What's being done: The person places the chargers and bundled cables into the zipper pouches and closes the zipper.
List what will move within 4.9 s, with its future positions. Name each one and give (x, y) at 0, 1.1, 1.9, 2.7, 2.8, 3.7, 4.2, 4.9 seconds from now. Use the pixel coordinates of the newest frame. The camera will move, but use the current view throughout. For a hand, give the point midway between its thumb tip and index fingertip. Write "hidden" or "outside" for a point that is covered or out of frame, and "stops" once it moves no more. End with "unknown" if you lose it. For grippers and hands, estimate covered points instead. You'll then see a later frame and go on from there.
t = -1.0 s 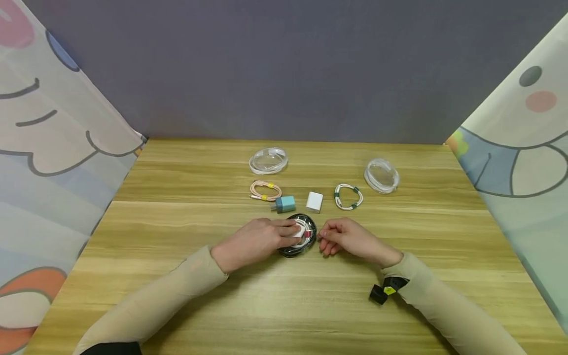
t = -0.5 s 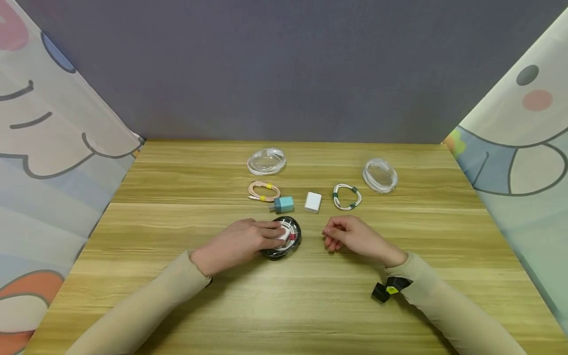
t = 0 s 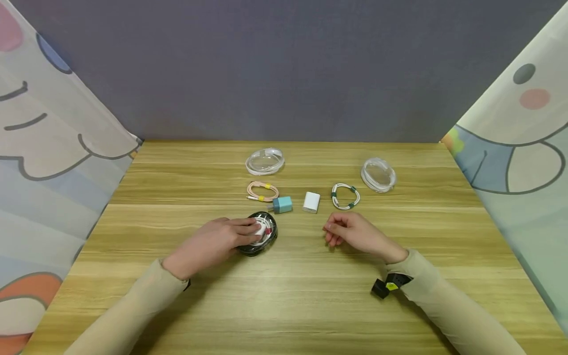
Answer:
black-rimmed zipper pouch with charger and cable: (257, 233) (202, 206) (203, 210) (203, 210) hidden hidden hidden hidden
left hand: (248, 244) (192, 220) (228, 196) (255, 160) (257, 160) (262, 165) (261, 160) (256, 157)
right hand: (326, 234) (327, 223) (320, 209) (298, 187) (294, 186) (271, 185) (268, 188) (274, 184)

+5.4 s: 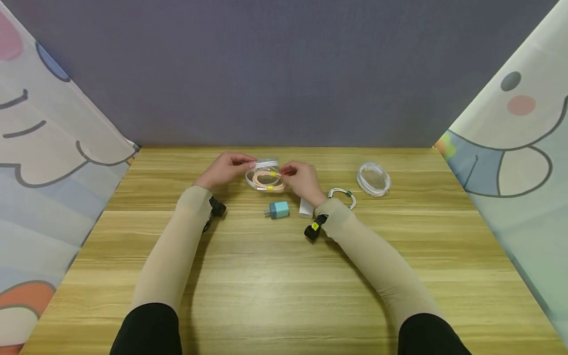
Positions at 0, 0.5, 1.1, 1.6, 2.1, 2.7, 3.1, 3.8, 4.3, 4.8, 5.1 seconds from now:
teal charger: (279, 210) (279, 210) (279, 210) (279, 210) (279, 210) (279, 210) (279, 210) (278, 203) (275, 185) (267, 181) (267, 180)
right hand: (279, 174) (277, 168) (275, 171) (276, 174) (280, 183) (278, 205) (279, 209) (279, 201) (277, 182) (269, 176) (269, 174)

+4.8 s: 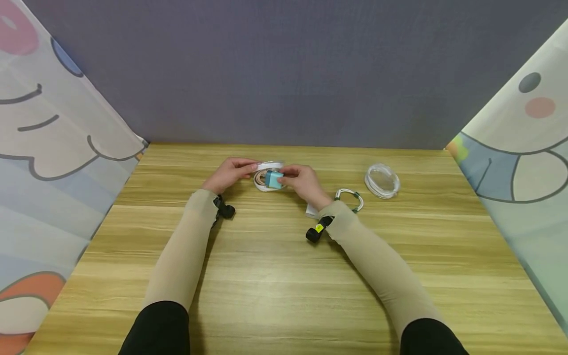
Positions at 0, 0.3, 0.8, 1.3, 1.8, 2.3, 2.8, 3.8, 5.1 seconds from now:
clear oval zipper pouch: (270, 176) (270, 176) (270, 176) (272, 176) (273, 176) (274, 178) (275, 182) (275, 207) (287, 236)
pink coiled cable with yellow ties: (268, 180) (268, 180) (268, 180) (268, 180) (268, 180) (273, 184) (275, 189) (275, 215) (287, 243)
teal charger: (274, 179) (273, 179) (273, 177) (275, 178) (275, 178) (276, 182) (278, 182) (276, 206) (287, 236)
left hand: (256, 164) (255, 164) (255, 165) (259, 166) (264, 172) (270, 182) (271, 190) (268, 221) (281, 248)
right hand: (276, 175) (275, 173) (278, 173) (290, 172) (306, 180) (314, 189) (319, 192) (318, 214) (296, 225)

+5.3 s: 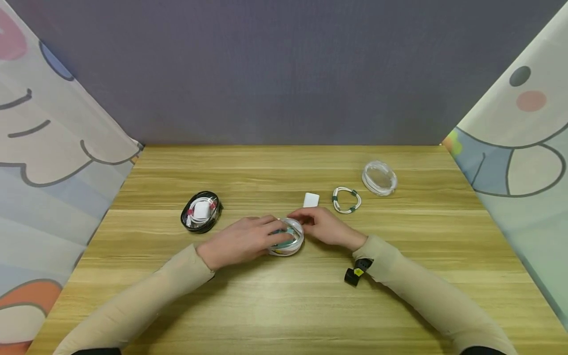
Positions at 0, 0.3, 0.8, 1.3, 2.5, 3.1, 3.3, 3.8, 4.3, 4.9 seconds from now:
teal charger: (286, 237) (285, 239) (286, 235) (285, 234) (284, 234) (284, 232) (285, 231) (286, 231) (283, 228) (285, 224)
left hand: (280, 248) (280, 246) (282, 225) (278, 221) (272, 222) (272, 220) (274, 221) (289, 220) (288, 218) (288, 213)
right hand: (292, 225) (295, 226) (296, 223) (296, 221) (300, 228) (309, 231) (308, 230) (304, 230) (306, 233) (305, 241)

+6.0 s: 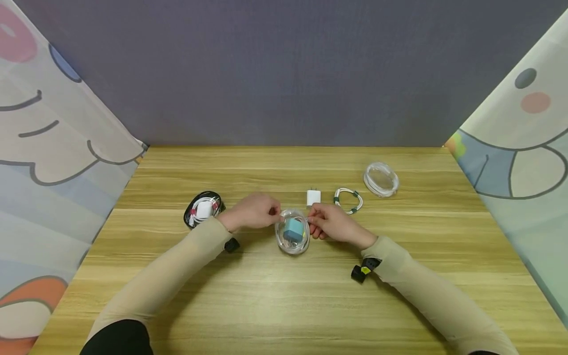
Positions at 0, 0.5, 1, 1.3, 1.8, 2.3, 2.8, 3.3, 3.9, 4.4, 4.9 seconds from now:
clear oval zipper pouch: (292, 232) (292, 233) (291, 234) (290, 232) (287, 225) (290, 224) (292, 230) (290, 231) (288, 225) (285, 217) (279, 217)
pink coiled cable with yellow ties: (294, 235) (294, 236) (293, 236) (292, 234) (288, 226) (291, 226) (292, 232) (290, 233) (288, 227) (285, 219) (279, 219)
teal charger: (294, 230) (293, 231) (291, 230) (290, 228) (286, 222) (289, 222) (291, 229) (289, 230) (286, 224) (285, 216) (279, 218)
left hand: (278, 224) (298, 217) (298, 217) (295, 215) (286, 207) (281, 211) (295, 221) (300, 220) (295, 211) (289, 202) (284, 202)

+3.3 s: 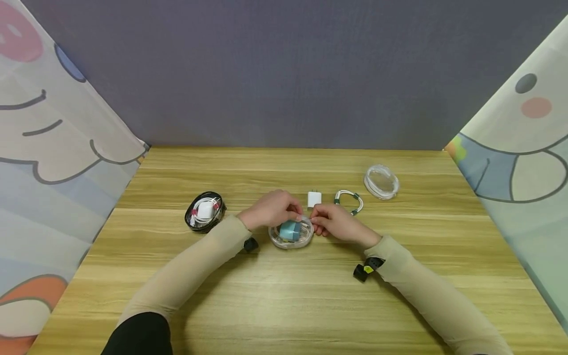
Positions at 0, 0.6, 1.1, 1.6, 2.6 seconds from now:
clear oval zipper pouch: (291, 232) (288, 226) (286, 218) (280, 218) (256, 211)
pink coiled cable with yellow ties: (291, 234) (288, 228) (286, 220) (280, 220) (256, 213)
teal charger: (290, 231) (287, 225) (286, 217) (280, 219) (256, 211)
left hand: (301, 221) (296, 212) (290, 203) (285, 203) (260, 195)
right hand: (311, 225) (314, 227) (309, 231) (305, 232) (377, 180)

